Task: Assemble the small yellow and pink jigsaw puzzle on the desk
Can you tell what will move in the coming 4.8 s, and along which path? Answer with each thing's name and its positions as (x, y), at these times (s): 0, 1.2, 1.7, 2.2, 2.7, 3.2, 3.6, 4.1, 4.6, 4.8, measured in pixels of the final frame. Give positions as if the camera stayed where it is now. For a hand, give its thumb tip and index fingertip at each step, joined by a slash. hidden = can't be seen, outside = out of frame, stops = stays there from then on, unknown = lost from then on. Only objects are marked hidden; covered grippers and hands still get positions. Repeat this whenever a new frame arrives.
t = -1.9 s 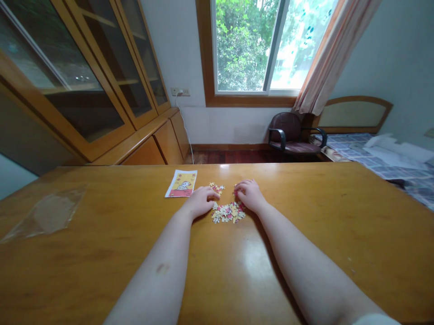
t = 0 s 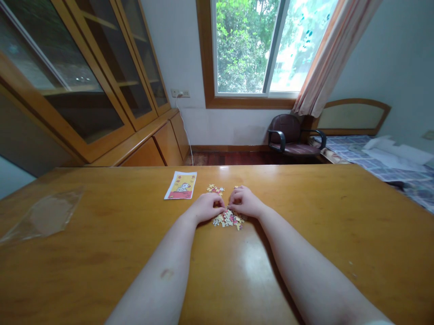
yellow jigsaw piece: (228, 207) (233, 195) stops
pink jigsaw piece: hidden hidden (229, 201) (228, 197) (240, 192) stops
pale yellow jigsaw piece: hidden hidden hidden hidden hidden hidden hidden (238, 207) (228, 201) (228, 202)
left hand: (224, 210)/(223, 210) (222, 201)/(222, 202) (223, 206)/(223, 206) (224, 202)/(226, 199) (221, 197)/(223, 198) (219, 196)/(222, 196) (219, 196)/(221, 196) (219, 196)/(221, 196) (219, 199)/(224, 198) (220, 203)/(227, 201)
right hand: (228, 208)/(231, 208) (233, 193)/(233, 195) (232, 197)/(231, 199) (231, 197)/(230, 198) (238, 192)/(240, 199) (242, 209)/(242, 205) (243, 198)/(244, 195) (239, 208)/(239, 205) (233, 203)/(230, 203) (235, 197)/(231, 198)

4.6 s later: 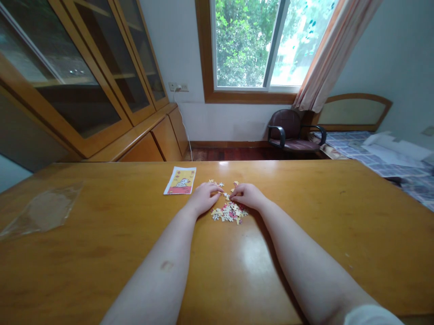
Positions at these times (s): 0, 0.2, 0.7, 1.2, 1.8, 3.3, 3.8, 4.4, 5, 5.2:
left hand: (219, 194)/(224, 193) (220, 198)/(227, 196) (213, 193)/(219, 193) (215, 193)/(221, 191) (217, 194)/(221, 195) (221, 203)/(228, 202) (221, 203)/(228, 202) (222, 199)/(227, 197) (225, 198)/(225, 199) (222, 195)/(223, 197)
right hand: (232, 198)/(230, 198) (234, 192)/(230, 193) (242, 202)/(241, 199) (238, 194)/(237, 197) (237, 203)/(238, 199) (232, 204)/(232, 201) (233, 208)/(234, 202) (231, 196)/(234, 197) (227, 198)/(230, 199) (227, 197)/(228, 197)

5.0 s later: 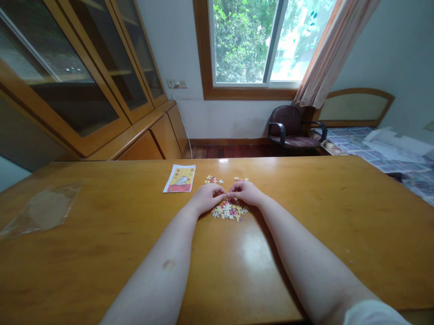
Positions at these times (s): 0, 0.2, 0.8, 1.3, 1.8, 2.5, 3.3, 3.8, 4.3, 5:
left hand: (225, 196)/(225, 197) (222, 192)/(223, 194) (215, 191)/(218, 192) (222, 198)/(227, 192) (221, 194)/(225, 191) stops
right hand: (227, 196)/(230, 196) (227, 194)/(229, 195) (230, 189)/(228, 188) (232, 189)/(229, 189) (230, 194)/(227, 192) (230, 194)/(229, 194) (229, 197)/(228, 192) (228, 198)/(231, 197) (232, 188)/(232, 191) (232, 187)/(234, 194)

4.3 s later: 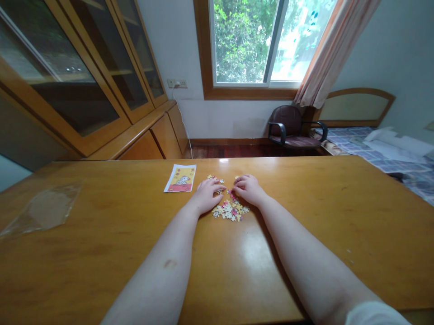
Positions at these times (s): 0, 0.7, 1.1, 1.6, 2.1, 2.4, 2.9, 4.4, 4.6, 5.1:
right hand: (233, 188)/(232, 191) (233, 187)/(234, 194) (231, 191)/(234, 193) (230, 194)/(232, 194) (231, 191)/(230, 191) (235, 191)/(228, 188) (238, 186)/(233, 188) (231, 199)/(230, 197) (231, 198)/(230, 197) (228, 195)/(225, 192)

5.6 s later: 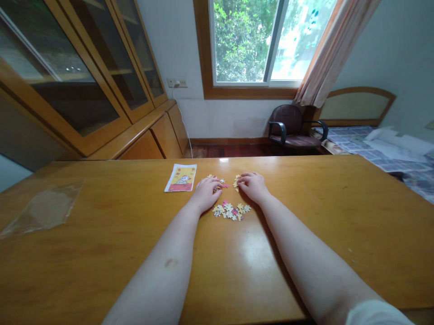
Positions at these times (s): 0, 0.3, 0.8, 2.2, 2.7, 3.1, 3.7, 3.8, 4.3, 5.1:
left hand: (221, 190)/(223, 188) (221, 190)/(223, 188) (221, 190)/(223, 189) (223, 196)/(226, 190) (218, 190)/(223, 188) (222, 201)/(229, 203) (219, 200)/(229, 203) (220, 199)/(229, 200) (226, 201)/(230, 197) (219, 190)/(226, 190)
right hand: (238, 183)/(237, 182) (233, 191)/(232, 181) (249, 176)/(244, 175) (232, 191)/(230, 181) (229, 195)/(227, 197) (237, 181)/(236, 184) (234, 183)/(234, 185) (234, 183)/(234, 186) (229, 201)/(232, 198) (232, 189)/(232, 192)

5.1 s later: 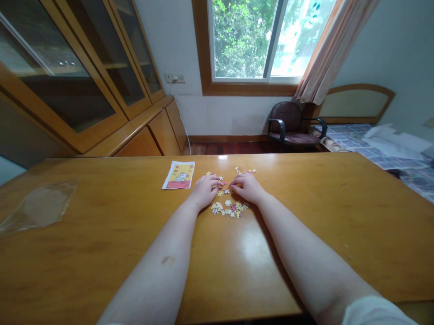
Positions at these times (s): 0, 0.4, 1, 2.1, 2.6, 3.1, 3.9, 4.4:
white and pink jigsaw piece: (228, 202) (228, 202) (227, 201) (226, 187) stops
pale yellow jigsaw piece: hidden hidden hidden hidden (246, 203) (244, 201) (247, 182) hidden
right hand: (230, 187)/(230, 189) (230, 188)/(231, 193) (227, 205)/(226, 199) (237, 206)/(234, 200) (237, 193)/(237, 191) (246, 206)/(242, 200) (246, 188)/(248, 186) (244, 214)/(238, 206)

